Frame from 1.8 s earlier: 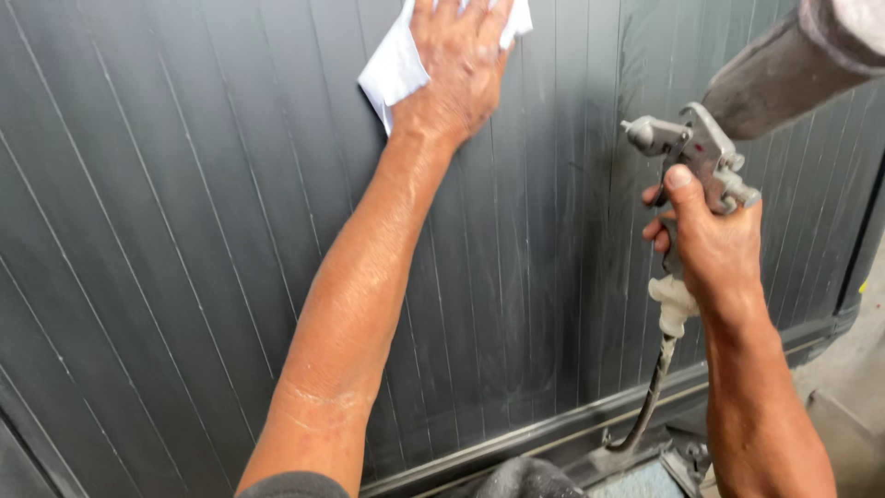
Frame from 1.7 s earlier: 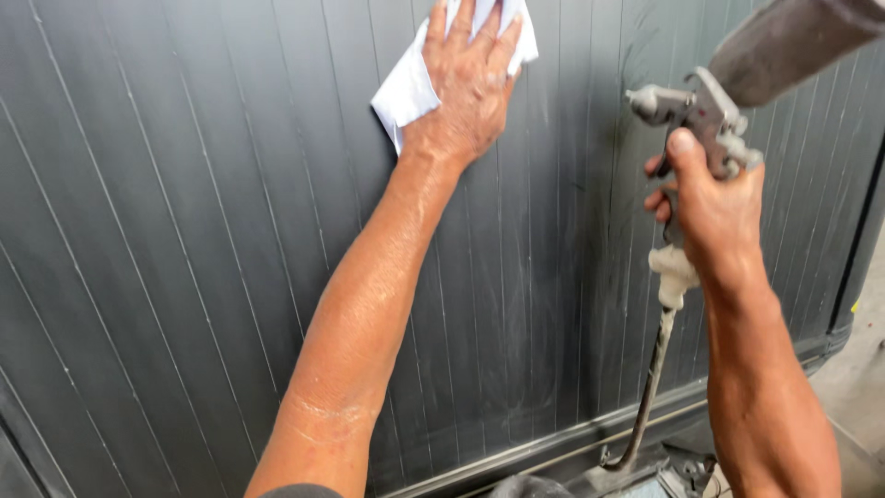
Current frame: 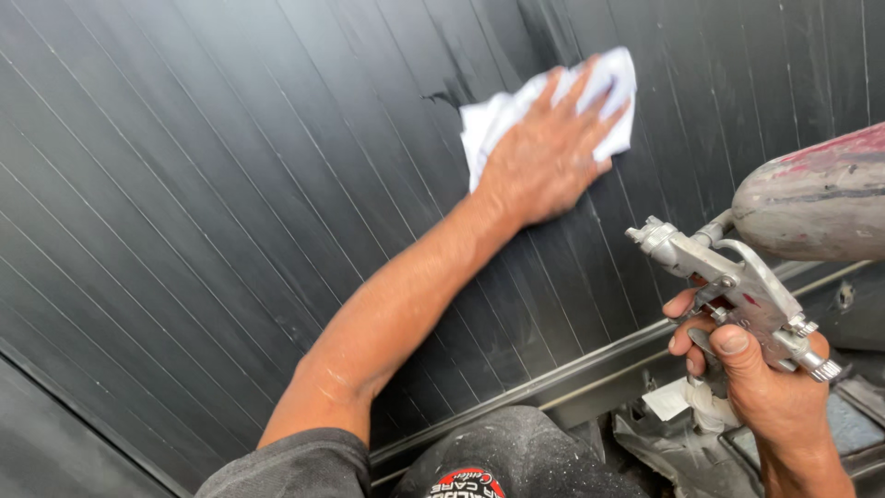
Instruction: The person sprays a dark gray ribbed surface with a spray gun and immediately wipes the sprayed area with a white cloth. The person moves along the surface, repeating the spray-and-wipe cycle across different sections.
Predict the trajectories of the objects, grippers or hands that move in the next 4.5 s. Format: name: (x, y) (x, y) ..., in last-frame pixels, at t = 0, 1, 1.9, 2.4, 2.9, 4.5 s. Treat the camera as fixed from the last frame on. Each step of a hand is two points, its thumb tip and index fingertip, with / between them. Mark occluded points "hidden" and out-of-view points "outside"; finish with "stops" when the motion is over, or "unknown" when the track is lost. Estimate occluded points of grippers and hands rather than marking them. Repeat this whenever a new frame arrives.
metal spray gun with paint cup: (747, 270) (664, 323) (550, 237) (458, 125) outside (587, 126)
white cloth: (539, 118) hidden hidden hidden (180, 31) (368, 18)
right hand: (719, 319)/(699, 277) (636, 381)/(624, 340) (513, 288)/(519, 271) (431, 171)/(449, 171) outside (554, 179)/(558, 153)

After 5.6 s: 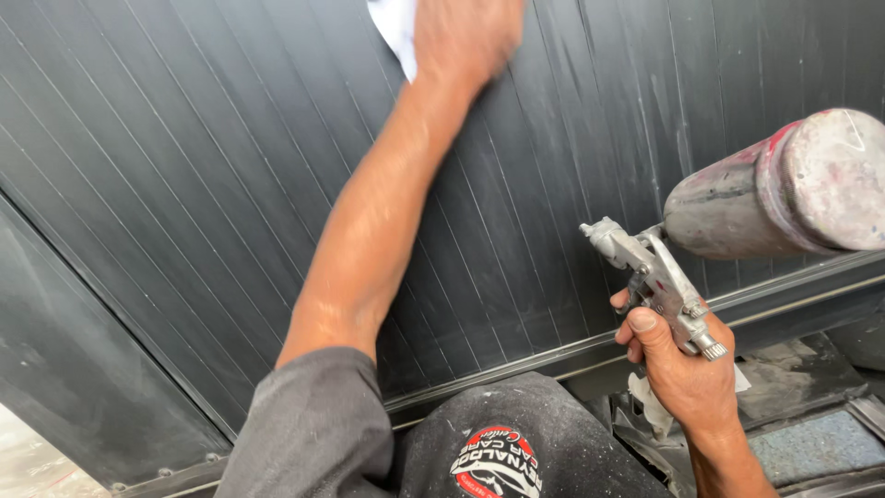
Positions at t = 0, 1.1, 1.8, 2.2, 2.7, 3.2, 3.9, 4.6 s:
metal spray gun with paint cup: (678, 270) outside outside outside (764, 237) (766, 328) (782, 282) (720, 127)
white cloth: (397, 28) (506, 241) (489, 23) (549, 166) (611, 314) (429, 38) (505, 108) (420, 224)
left hand: outside/(502, 21) (528, 258)/(544, 226) (517, 29)/outside unknown
right hand: (637, 307)/(632, 280) outside outside (673, 56)/(680, 46) (732, 286)/(723, 252) (728, 358)/(713, 349) (756, 322)/(742, 301) (683, 167)/(676, 168)

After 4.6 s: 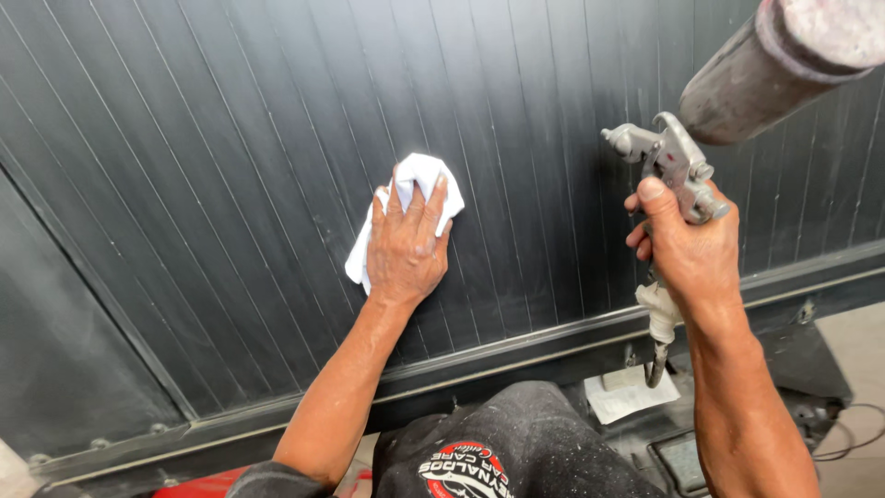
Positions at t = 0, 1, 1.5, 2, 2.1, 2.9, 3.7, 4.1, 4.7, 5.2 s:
metal spray gun with paint cup: (680, 149) outside outside (759, 89) (784, 126) (388, 335) (272, 351) (246, 375) (384, 364) (609, 306)
white cloth: (408, 208) (424, 221) (512, 66) outside (627, 42) (217, 345) (233, 384) (237, 391) (292, 301) (379, 322)
left hand: (448, 224)/(441, 177) (461, 233)/(462, 177) (530, 91)/(538, 67) outside (660, 64)/(688, 20) (239, 317)/(195, 308) (261, 381)/(237, 355) (262, 392)/(237, 364) (335, 311)/(321, 277) (416, 339)/(425, 309)
right hand: (648, 179)/(641, 181) outside outside (719, 121)/(712, 109) (741, 159)/(737, 143) (412, 388)/(417, 359) (278, 400)/(303, 383) (248, 420)/(266, 388) (365, 402)/(382, 390) (570, 330)/(561, 318)

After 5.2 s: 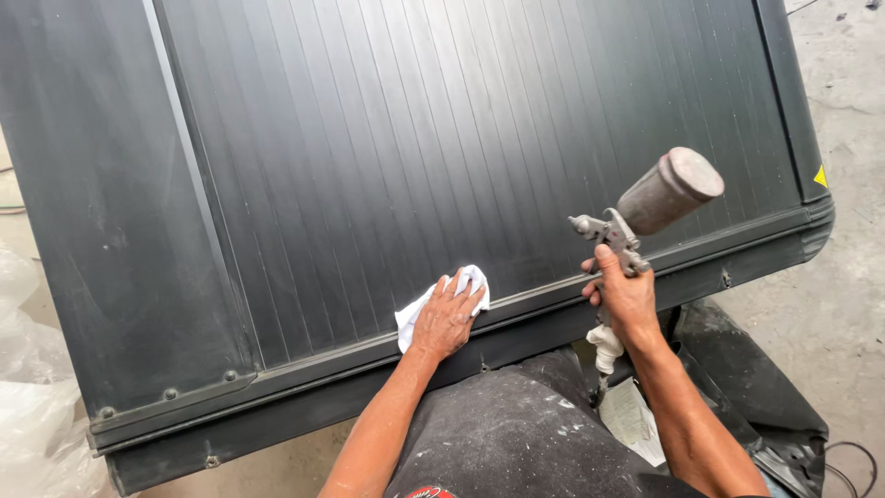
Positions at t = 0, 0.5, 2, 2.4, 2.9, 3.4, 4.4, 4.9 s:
metal spray gun with paint cup: (622, 228) (611, 226) (698, 222) (703, 280) (654, 252) (648, 175) (573, 128) (570, 128)
white cloth: (442, 302) (489, 270) (589, 121) (588, 274) (518, 104) (509, 81) (505, 225) (411, 64)
left hand: (472, 316)/(481, 285) (520, 283)/(531, 256) (628, 157)/(641, 131) (600, 296)/(626, 278) (534, 123)/(545, 100) (540, 87)/(542, 67) (522, 238)/(538, 220) (478, 90)/(484, 54)
right hand: (601, 248)/(591, 253) (597, 249)/(586, 248) (677, 227)/(671, 233) (682, 281)/(676, 284) (635, 257)/(625, 260) (633, 181)/(625, 189) (562, 143)/(557, 154) (559, 149)/(553, 154)

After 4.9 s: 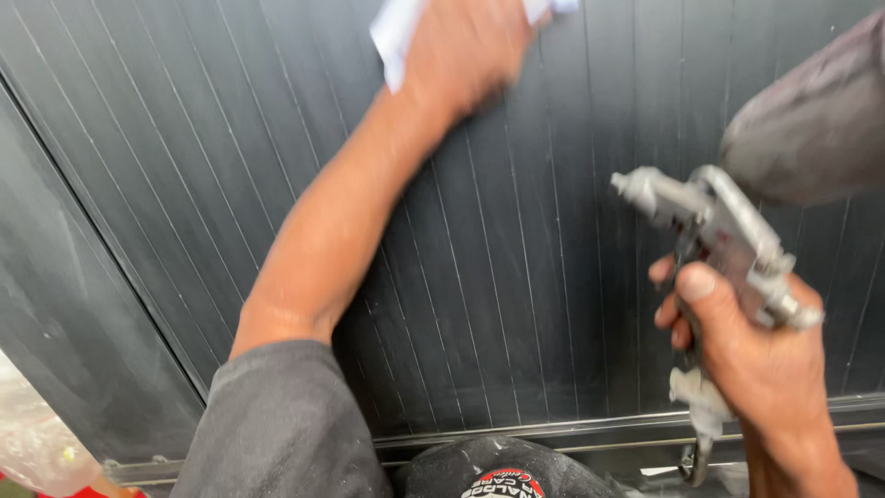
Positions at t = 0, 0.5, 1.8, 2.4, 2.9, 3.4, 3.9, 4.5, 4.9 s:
metal spray gun with paint cup: (733, 221) (571, 213) outside outside (666, 219) (533, 339) (438, 415) (300, 436) (208, 462)
white cloth: (422, 25) hidden hidden (572, 150) (507, 40) (233, 333) (264, 361) (106, 263) (151, 354)
right hand: (689, 272)/(676, 256) (533, 272)/(542, 252) outside (771, 23)/(773, 19) (646, 286)/(642, 240) (524, 399)/(524, 361) (442, 475)/(457, 431) (305, 486)/(326, 433) outside/(241, 455)

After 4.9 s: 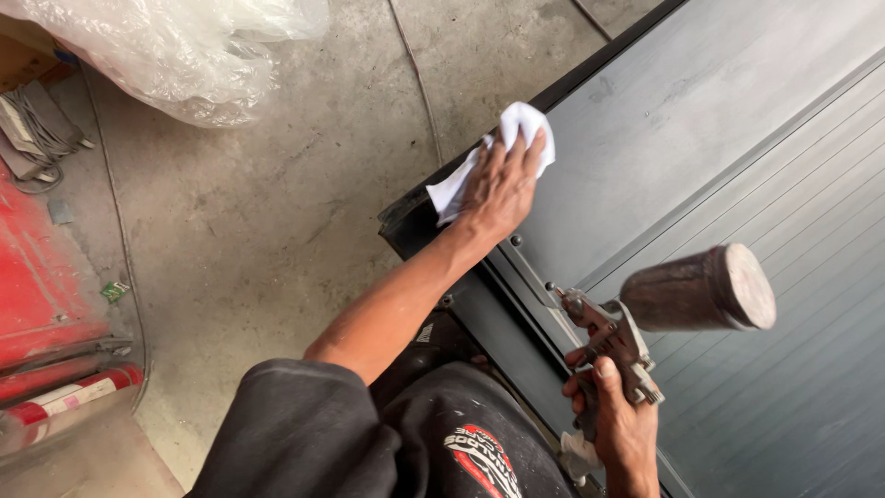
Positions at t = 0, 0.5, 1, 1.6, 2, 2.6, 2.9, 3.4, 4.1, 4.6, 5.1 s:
metal spray gun with paint cup: (629, 329) (606, 357) (529, 324) (556, 411) (549, 436) outside (617, 494) (532, 410) (497, 272) (466, 203) (501, 180)
white cloth: (498, 159) (324, 222) (358, 269) (322, 170) (425, 203) (459, 287) (455, 241) (330, 74) (490, 140) (675, 26) (633, 124)
left hand: (528, 169)/(538, 127) (341, 229)/(338, 204) (359, 253)/(360, 243) (330, 154)/(347, 142) (411, 232)/(438, 217) (462, 313)/(491, 318) (441, 256)/(473, 249) (329, 89)/(351, 75) (476, 156)/(504, 161) (664, 73)/(680, 83) (615, 138)/(619, 156)
right hand: (605, 357)/(593, 335) (576, 375)/(566, 355) (496, 343)/(489, 350) (528, 399)/(522, 396) (512, 424)/(504, 416) (594, 482)/(584, 470) (592, 476)/(584, 467) (519, 397)/(516, 379) (458, 259)/(467, 257) (441, 166)/(451, 187) (483, 138)/(487, 177)

